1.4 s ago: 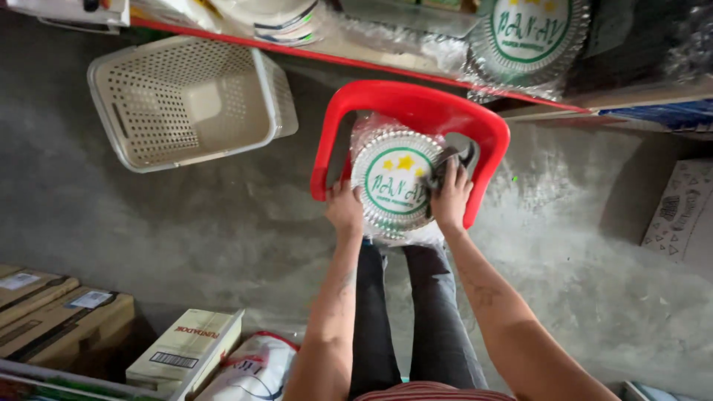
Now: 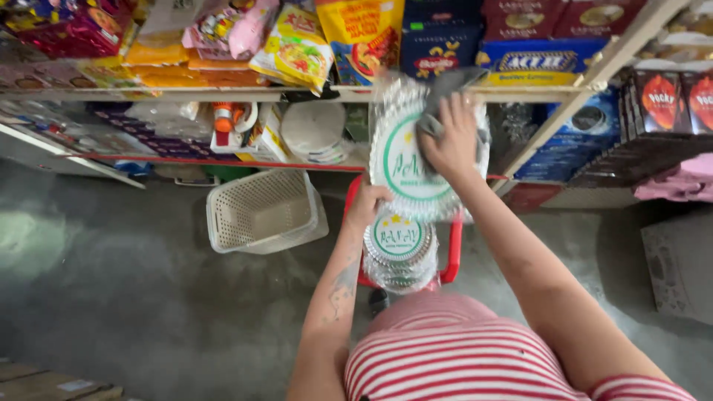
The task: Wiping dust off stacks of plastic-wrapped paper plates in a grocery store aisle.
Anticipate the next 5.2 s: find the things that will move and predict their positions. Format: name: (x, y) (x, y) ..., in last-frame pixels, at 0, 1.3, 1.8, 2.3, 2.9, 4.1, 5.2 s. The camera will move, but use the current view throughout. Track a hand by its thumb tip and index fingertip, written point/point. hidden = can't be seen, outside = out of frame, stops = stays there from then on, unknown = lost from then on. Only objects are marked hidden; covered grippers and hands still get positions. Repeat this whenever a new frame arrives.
plastic-wrapped pack of silver paper plates: (423, 150) (376, 139) (394, 149) (387, 142) (433, 159) (396, 149) (422, 160)
gray cleaning cloth: (448, 102) (380, 165) (354, 144) (383, 162) (433, 101) (386, 168) (398, 115)
left hand: (388, 193)/(388, 168) (315, 140)/(335, 130) (328, 144)/(343, 139) (330, 131)/(341, 128) (378, 145)/(387, 136) (345, 145)/(360, 135) (360, 160)/(376, 160)
right hand: (421, 135)/(435, 102) (374, 196)/(374, 153) (341, 168)/(348, 123) (376, 191)/(378, 150) (400, 119)/(423, 79) (384, 199)/(373, 172) (390, 126)/(400, 114)

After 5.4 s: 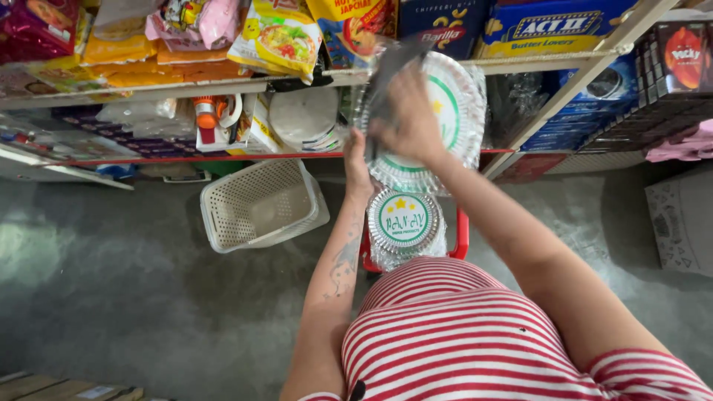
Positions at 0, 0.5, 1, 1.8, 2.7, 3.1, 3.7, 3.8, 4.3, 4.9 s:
plastic-wrapped pack of silver paper plates: (422, 120) (413, 114) (406, 116) (409, 126) (401, 116) (401, 142) (407, 129) (419, 140) (383, 155) (408, 139)
gray cleaning cloth: (392, 87) (391, 95) (422, 76) (462, 114) (372, 134) (414, 93) (397, 148) (393, 131) (400, 176) (466, 92)
left hand: (357, 127)/(370, 124) (349, 127)/(362, 119) (348, 123)/(363, 120) (378, 136)/(358, 128) (349, 141)/(354, 144) (355, 146)/(370, 137) (359, 133)/(372, 125) (369, 137)/(384, 132) (376, 131)/(389, 141) (352, 136)/(369, 137)
right hand: (376, 122)/(381, 89) (372, 124)/(386, 92) (398, 103)/(412, 73) (454, 123)/(461, 103) (366, 162)/(364, 124) (402, 106)/(411, 78) (386, 168)/(390, 135) (383, 154)/(384, 121) (392, 197)/(391, 152) (438, 115)/(453, 87)

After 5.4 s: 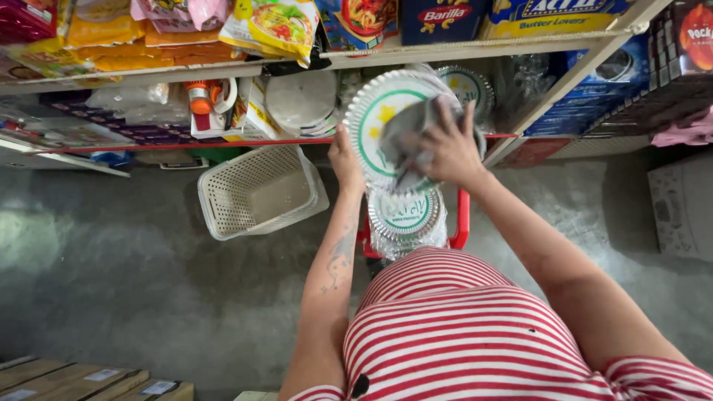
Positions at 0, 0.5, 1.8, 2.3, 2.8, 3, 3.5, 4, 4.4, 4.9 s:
plastic-wrapped pack of silver paper plates: (403, 131) (413, 146) (420, 134) (444, 156) (423, 124) (416, 133) (428, 144) (421, 132) (443, 131) (433, 120)
gray cleaning cloth: (418, 136) (440, 148) (395, 166) (414, 119) (408, 147) (462, 116) (457, 100) (474, 104) (477, 96) (450, 145)
left hand: (349, 126)/(362, 127) (363, 134)/(375, 137) (356, 122)/(374, 134) (381, 129)/(388, 141) (354, 122)/(368, 125) (357, 120)/(369, 136) (366, 125)/(371, 146) (367, 114)/(380, 122) (385, 109)/(398, 120) (427, 114)/(413, 118)
right hand: (407, 165)/(406, 136) (428, 171)/(427, 138) (391, 195)/(381, 156) (394, 141)/(392, 101) (393, 183)/(396, 156) (449, 135)/(469, 96) (430, 107)/(462, 67) (438, 138)/(461, 94) (462, 108)/(474, 74) (456, 156)/(464, 139)

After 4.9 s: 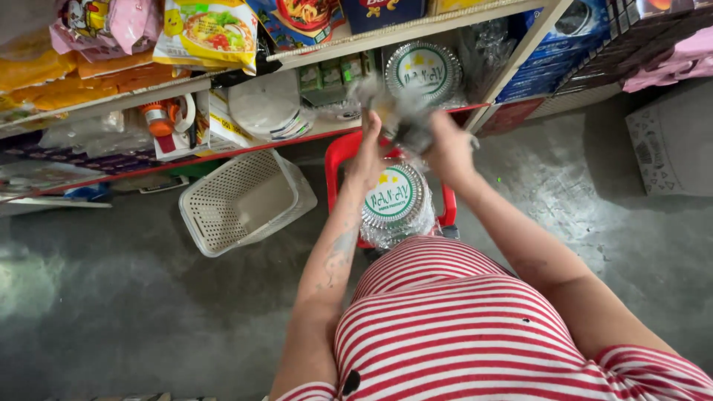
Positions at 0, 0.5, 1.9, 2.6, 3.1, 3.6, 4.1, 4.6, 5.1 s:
plastic-wrapped pack of silver paper plates: (390, 109) (394, 130) (389, 108) (392, 97) (389, 101) (412, 92) (396, 101) (436, 157) (426, 99)
gray cleaning cloth: (413, 131) (407, 94) (463, 85) (431, 50) (431, 50) (457, 65) (484, 94) (476, 189) (462, 126)
left hand: (379, 106)/(370, 110) (353, 141)/(361, 127) (327, 117)/(331, 113) (321, 96)/(343, 94) (319, 84)/(342, 101) (345, 64)/(355, 62) (348, 77)/(360, 80) (415, 180)/(397, 170) (402, 128)/(389, 117)
right hand: (421, 142)/(425, 123) (419, 108)/(414, 71) (451, 91)/(469, 81) (390, 98)/(411, 46) (395, 88)/(407, 40) (422, 101)/(431, 64) (447, 124)/(465, 85) (473, 177)/(477, 172) (463, 115)/(466, 105)

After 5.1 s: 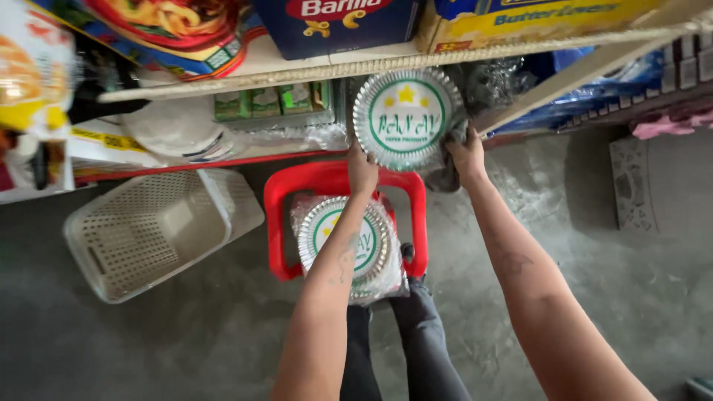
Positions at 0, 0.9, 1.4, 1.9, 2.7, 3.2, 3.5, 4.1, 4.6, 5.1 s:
plastic-wrapped pack of silver paper plates: (407, 116) (416, 87) (416, 87) hidden hidden hidden hidden hidden hidden hidden
plastic-wrapped pack of silver paper plates: (344, 241) (358, 230) (371, 246) (422, 191) (358, 156) (405, 170) (399, 206) (372, 219) (392, 212) (324, 183)
gray cleaning cloth: (450, 156) (402, 210) (424, 226) (478, 126) (384, 177) (314, 143) (335, 174) (323, 199) (267, 167) (328, 186)
left hand: (370, 151)/(355, 133) (325, 236)/(310, 237) (343, 242)/(330, 233) (342, 153)/(363, 143) (196, 136)/(259, 96) (244, 150)/(285, 117) (221, 155)/(282, 130) (231, 236)/(245, 157) (209, 169)/(272, 130) (175, 156)/(233, 130)
right hand: (452, 142)/(459, 128) (396, 226)/(404, 209) (415, 229)/(427, 223) (438, 155)/(499, 100) (372, 207)/(347, 172) (269, 170)/(228, 102) (307, 208)/(249, 161) (303, 241)/(265, 187) (197, 224)/(192, 149) (278, 234)/(228, 175)

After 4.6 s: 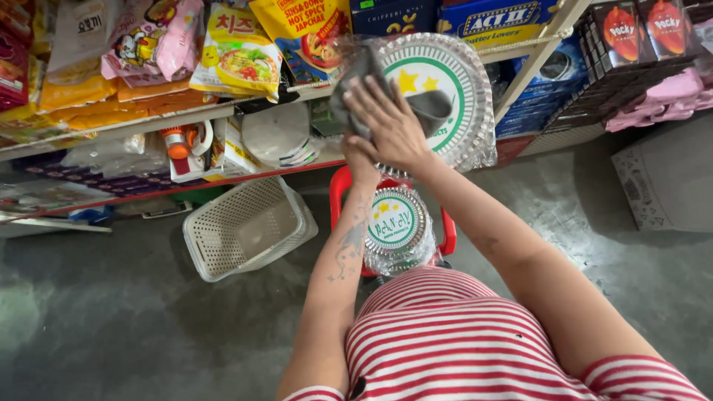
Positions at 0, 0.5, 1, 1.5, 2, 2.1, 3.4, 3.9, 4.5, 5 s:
plastic-wrapped pack of silver paper plates: (426, 106) (404, 90) (425, 109) (401, 123) (380, 114) (403, 109) (413, 127) (396, 119) (417, 119) (416, 119)
gray cleaning cloth: (379, 98) (396, 114) (377, 102) (409, 75) (447, 100) (465, 91) (380, 129) (384, 136) (389, 112) (505, 105)
left hand: (343, 117)/(364, 107) (333, 110)/(352, 102) (356, 130)/(367, 122) (335, 127)/(356, 135) (316, 121)/(324, 119) (352, 114)/(328, 105) (367, 154)/(377, 132) (363, 163)/(375, 139) (377, 150)/(389, 137) (371, 112)/(345, 96)
right hand: (351, 123)/(351, 95) (371, 148)/(359, 108) (347, 135)/(347, 91) (373, 104)/(393, 54) (428, 114)/(435, 101) (455, 114)/(458, 104) (371, 158)/(361, 121) (380, 160)/(378, 123) (374, 153)/(376, 101) (469, 100)/(488, 100)

